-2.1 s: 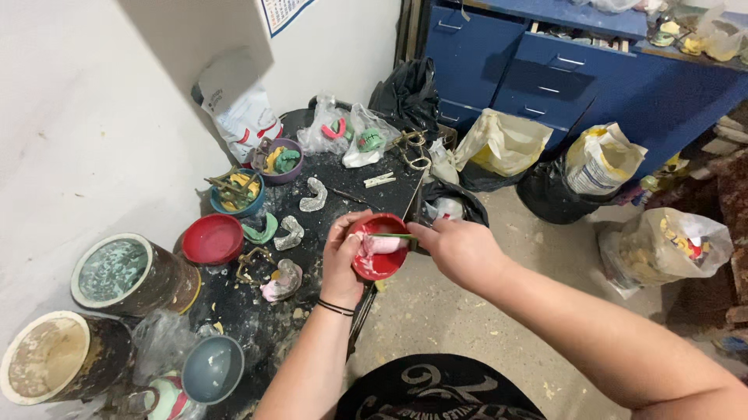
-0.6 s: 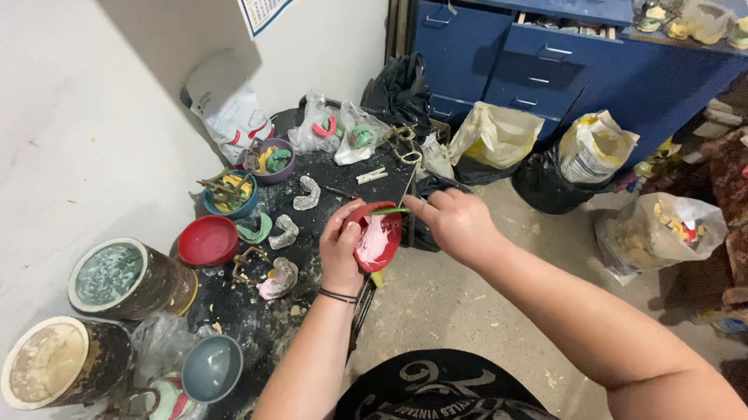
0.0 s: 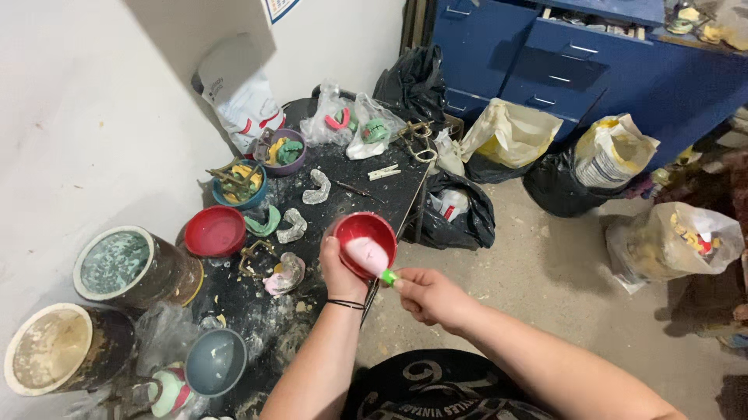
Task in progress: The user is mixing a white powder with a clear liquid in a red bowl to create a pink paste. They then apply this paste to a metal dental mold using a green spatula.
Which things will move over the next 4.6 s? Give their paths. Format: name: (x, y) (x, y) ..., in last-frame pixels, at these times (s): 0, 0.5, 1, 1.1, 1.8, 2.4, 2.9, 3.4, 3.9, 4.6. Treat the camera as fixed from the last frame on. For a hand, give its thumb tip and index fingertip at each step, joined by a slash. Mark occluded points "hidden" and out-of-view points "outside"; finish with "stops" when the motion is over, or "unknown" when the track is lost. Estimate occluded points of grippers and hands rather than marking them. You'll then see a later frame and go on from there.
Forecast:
red mixing bowl: (363, 244) (344, 244) (330, 246) stops
green spatula: (387, 275) (416, 247) (417, 230) (414, 229) (405, 216) (415, 224) (387, 205) (399, 220) (390, 206) (381, 202)
metal dental impression tray: (318, 188) (318, 188) (322, 182) (318, 178) (367, 228) (377, 240) (374, 235) (376, 232) (373, 232) (369, 230)
left hand: (336, 235)/(343, 222) (324, 245)/(330, 223) (331, 194)/(314, 183) (329, 194)/(318, 178) (365, 247)/(345, 203) (400, 274)/(357, 204) (396, 262)/(349, 204) (397, 261)/(360, 212) (395, 256)/(361, 207) (392, 257)/(356, 204)
right hand: (397, 285)/(385, 286) (423, 254)/(415, 258) (422, 237)/(414, 239) (420, 236)/(412, 238) (386, 232)/(395, 233) (394, 242)/(401, 239) (433, 219)/(414, 193) (420, 247)/(410, 216) (428, 223)/(411, 195) (428, 212)/(404, 182)

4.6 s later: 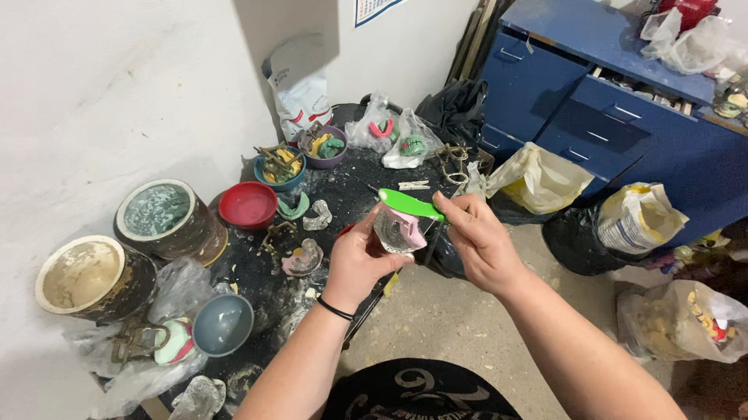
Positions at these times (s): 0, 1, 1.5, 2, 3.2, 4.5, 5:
green spatula: (416, 207) (403, 211) (398, 216) (421, 218) (409, 234) (434, 218) (422, 235)
metal dental impression tray: (397, 231) (399, 241) (404, 254) (406, 253) (389, 235) (412, 258) (382, 243)
left hand: (412, 262)/(389, 206) (414, 268)/(400, 224) (416, 283)/(402, 249) (415, 289)/(401, 214) (396, 262)/(373, 202) (427, 301)/(416, 221) (393, 282)/(380, 208)
right hand: (458, 225)/(442, 192) (451, 225)/(431, 195) (445, 222)/(420, 198) (449, 232)/(434, 207) (455, 249)/(431, 231) (445, 245)/(439, 214) (443, 265)/(436, 238)

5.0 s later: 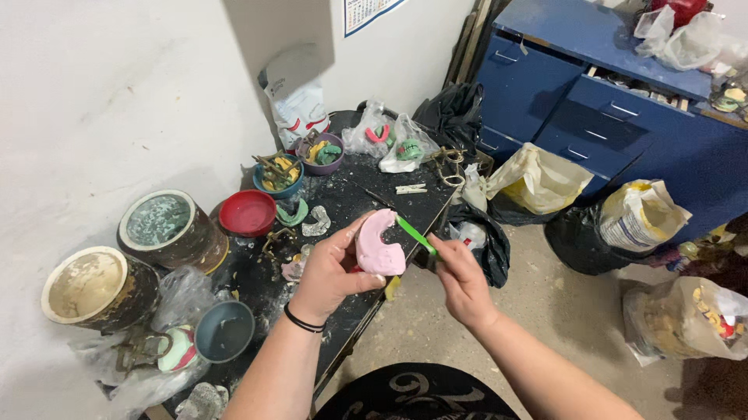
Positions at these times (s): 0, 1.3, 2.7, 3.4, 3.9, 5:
green spatula: (418, 237) (371, 253) stops
metal dental impression tray: (378, 245) (342, 242) (428, 212) (414, 222) (422, 222) (442, 216)
left hand: (389, 283)/(375, 211) (359, 282)/(336, 212) (378, 240)/(361, 217) (353, 273)/(342, 282) (347, 280)/(342, 289) (321, 143)/(305, 156)
right hand: (440, 265)/(432, 239) (373, 293)/(370, 217) (445, 242)/(454, 180) (426, 253)/(442, 191) (433, 252)/(451, 192) (454, 239)/(467, 188)

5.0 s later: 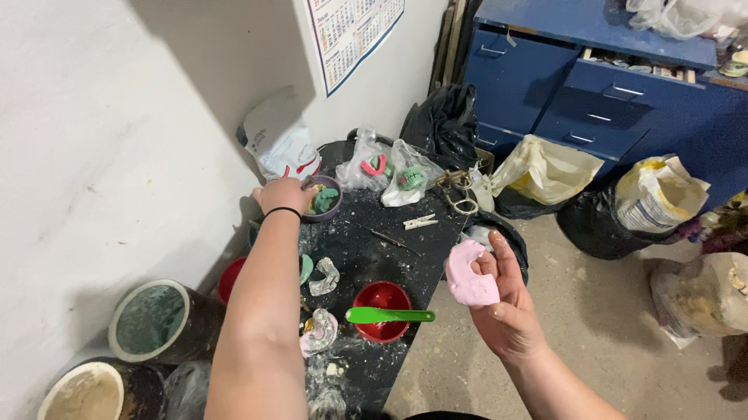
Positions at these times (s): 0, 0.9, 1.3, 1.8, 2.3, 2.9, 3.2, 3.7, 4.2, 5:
metal dental impression tray: (470, 275) (466, 286) (471, 293) (455, 274) (415, 272) (412, 277) (416, 274) (416, 277) (420, 279) (424, 278)
metal articulator with yellow and green dental cast: (317, 197) (336, 229) (337, 254) (357, 280) (376, 292) (377, 295) (379, 294) (379, 298) (382, 301) (389, 302)
left hand: (316, 187)/(300, 203) (318, 194)/(319, 202) (327, 228)/(327, 223) (330, 246)/(335, 245) (350, 260)/(354, 256) (360, 265)/(363, 261) (361, 263)/(364, 259) (365, 265)/(369, 265) (371, 265)/(373, 268) (378, 263)/(376, 263)
right hand: (491, 309)/(491, 235) (488, 329)/(491, 241) (493, 337)/(496, 248) (453, 321)/(469, 231) (432, 299)/(392, 245) (430, 308)/(388, 253) (432, 302)/(393, 248) (431, 305)/(396, 250) (432, 306)/(399, 254) (436, 308)/(403, 243)

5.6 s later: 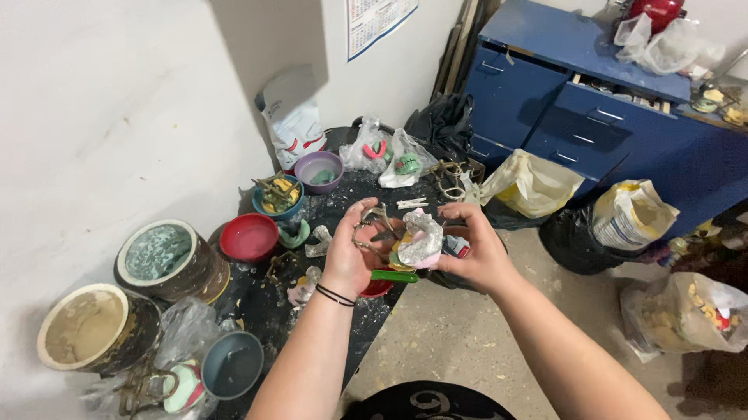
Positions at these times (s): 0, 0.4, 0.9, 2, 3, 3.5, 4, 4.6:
metal dental impression tray: (421, 238) (433, 230) (394, 213) (409, 214) (424, 199) (425, 199) (433, 203) (433, 205)
metal articulator with yellow and green dental cast: (392, 239) (401, 235) (388, 228) (390, 226) (399, 224) (404, 227) (408, 235) (413, 237)
left hand: (356, 213)/(371, 205) (393, 244)/(384, 198) (360, 213)/(387, 199) (366, 223)/(371, 207) (420, 241)/(374, 218) (422, 250)/(382, 222) (420, 252)/(390, 236) (425, 255)/(404, 239)
right hand: (426, 263)/(449, 218) (438, 257)/(473, 221) (449, 258)/(473, 204) (409, 279)/(462, 204) (437, 288)/(484, 212) (468, 281)/(442, 198) (480, 280)/(461, 187) (455, 295)/(450, 200)

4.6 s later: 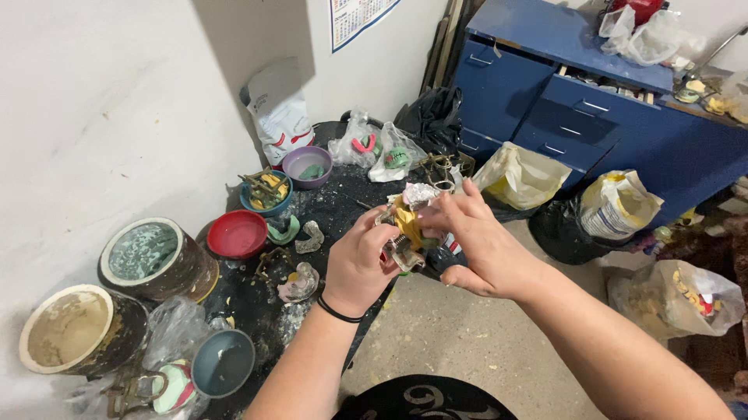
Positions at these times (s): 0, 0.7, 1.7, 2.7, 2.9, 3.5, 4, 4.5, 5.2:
metal dental impression tray: (421, 197) (420, 206) (410, 201) (425, 224) (412, 252) (358, 235) (373, 229) (392, 217) (407, 212)
metal articulator with yellow and green dental cast: (401, 230) (398, 229) (389, 224) (396, 223) (382, 229) (372, 233) (378, 230) (375, 225) (376, 220)
left hand: (414, 248)/(392, 232) (409, 249)/(384, 228) (406, 243)/(360, 222) (404, 247)/(386, 191) (381, 227)/(375, 190) (355, 205)/(389, 210) (366, 203)/(384, 189) (355, 208)/(382, 210) (363, 208)/(352, 192)
right hand: (442, 287)/(436, 192) (550, 241)/(520, 164) (483, 283)/(512, 217) (537, 220)/(510, 174) (532, 221)/(496, 181) (471, 280)/(467, 210) (454, 291)/(461, 215) (438, 303)/(458, 226) (400, 310)/(439, 245)

